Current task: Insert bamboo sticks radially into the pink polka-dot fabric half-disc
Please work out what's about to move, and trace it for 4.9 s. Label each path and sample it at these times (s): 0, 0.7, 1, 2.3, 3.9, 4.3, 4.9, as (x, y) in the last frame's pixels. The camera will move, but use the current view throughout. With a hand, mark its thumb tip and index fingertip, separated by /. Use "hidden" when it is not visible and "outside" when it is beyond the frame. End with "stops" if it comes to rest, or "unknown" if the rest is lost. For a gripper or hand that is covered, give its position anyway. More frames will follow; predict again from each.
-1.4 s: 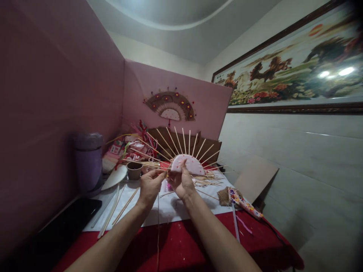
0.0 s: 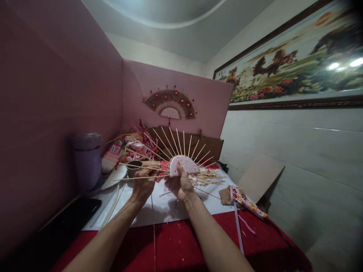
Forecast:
pink polka-dot half-disc with radiating bamboo sticks: (183, 165) (191, 161) (192, 161) (188, 161) (190, 161) (195, 161) (195, 163)
jute twine: (153, 206) (139, 199) (127, 197) (151, 188) (144, 205) (154, 209) (169, 214)
left hand: (161, 171)/(161, 170) (152, 167)/(150, 169) (145, 165)/(138, 168) (176, 150)/(175, 152) (169, 173)/(164, 178) unknown
right hand: (178, 161)/(171, 167) (186, 161)/(181, 162) (185, 162)/(181, 162) (176, 164)/(171, 168) (184, 161)/(179, 161) (188, 159)/(183, 160) (188, 160)/(184, 162)

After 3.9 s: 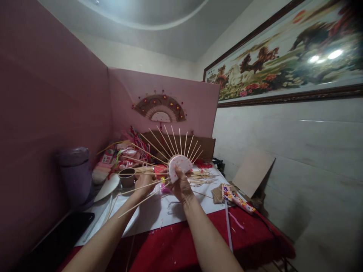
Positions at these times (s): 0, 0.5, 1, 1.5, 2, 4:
jute twine: (138, 213) (147, 216) (161, 221) (159, 220) (153, 212) (131, 210)

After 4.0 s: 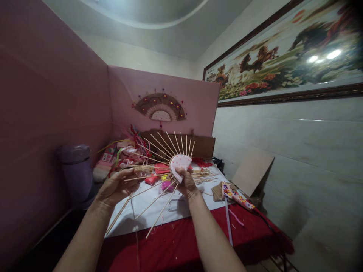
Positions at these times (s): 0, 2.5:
jute twine: (133, 207) (122, 204)
left hand: (134, 172)/(134, 170) (133, 163)/(132, 164)
right hand: (176, 169)/(174, 169) (172, 176)/(168, 173)

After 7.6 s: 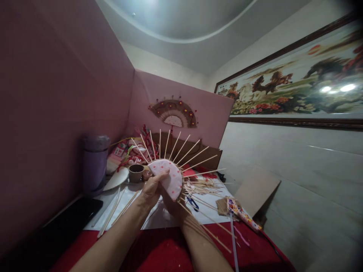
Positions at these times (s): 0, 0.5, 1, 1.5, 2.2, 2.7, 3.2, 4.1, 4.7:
pink polka-dot half-disc with radiating bamboo sticks: (167, 176) (159, 176) (160, 177) (157, 175) (154, 173) (155, 175) (155, 176) (150, 173) (148, 173)
jute twine: hidden hidden (175, 181) (178, 187) (178, 196) (182, 210) (189, 208) (203, 204) (212, 203)
left hand: (169, 171)/(167, 169) (161, 168)/(163, 166) (160, 167)/(165, 165) (159, 168)/(162, 166) (155, 166)/(159, 163) (155, 167)/(161, 163) (156, 169)/(161, 164) (154, 167)/(155, 164) (152, 168)/(154, 165)

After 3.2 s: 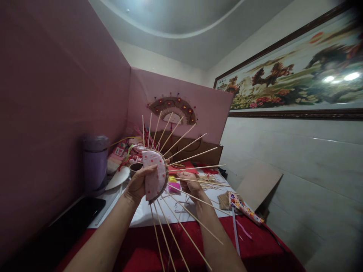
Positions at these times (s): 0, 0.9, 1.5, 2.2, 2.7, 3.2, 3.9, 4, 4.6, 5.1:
pink polka-dot half-disc with radiating bamboo sticks: (155, 174) (150, 171) (148, 171) (148, 170) (148, 170) (145, 169) stops
jute twine: (190, 204) (204, 199) (213, 198) (210, 209) (164, 191) (178, 191) (219, 213) (219, 215) (219, 216) (213, 219)
left hand: (156, 167)/(161, 162) (153, 165)/(155, 162) (152, 166)/(154, 163) (149, 165)/(151, 161) (148, 162)/(152, 159) stops

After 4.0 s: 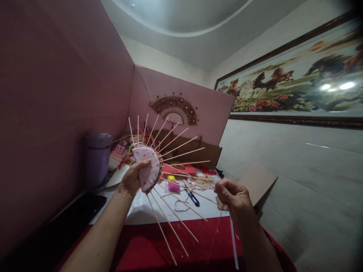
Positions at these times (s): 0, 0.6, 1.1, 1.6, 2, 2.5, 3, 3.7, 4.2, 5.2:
jute twine: (221, 215) (219, 215) (213, 219) (179, 195) (211, 218) (221, 210) (219, 209) (222, 212) (192, 195) (220, 205)
right hand: (217, 184)/(218, 193) (211, 181)/(216, 190) (196, 191)/(204, 199) (179, 202)/(188, 208) (192, 193)/(200, 200) (225, 177)/(227, 185) (214, 173)/(217, 179) (219, 177)/(220, 181) (198, 198)/(202, 204) (214, 170)/(216, 175)

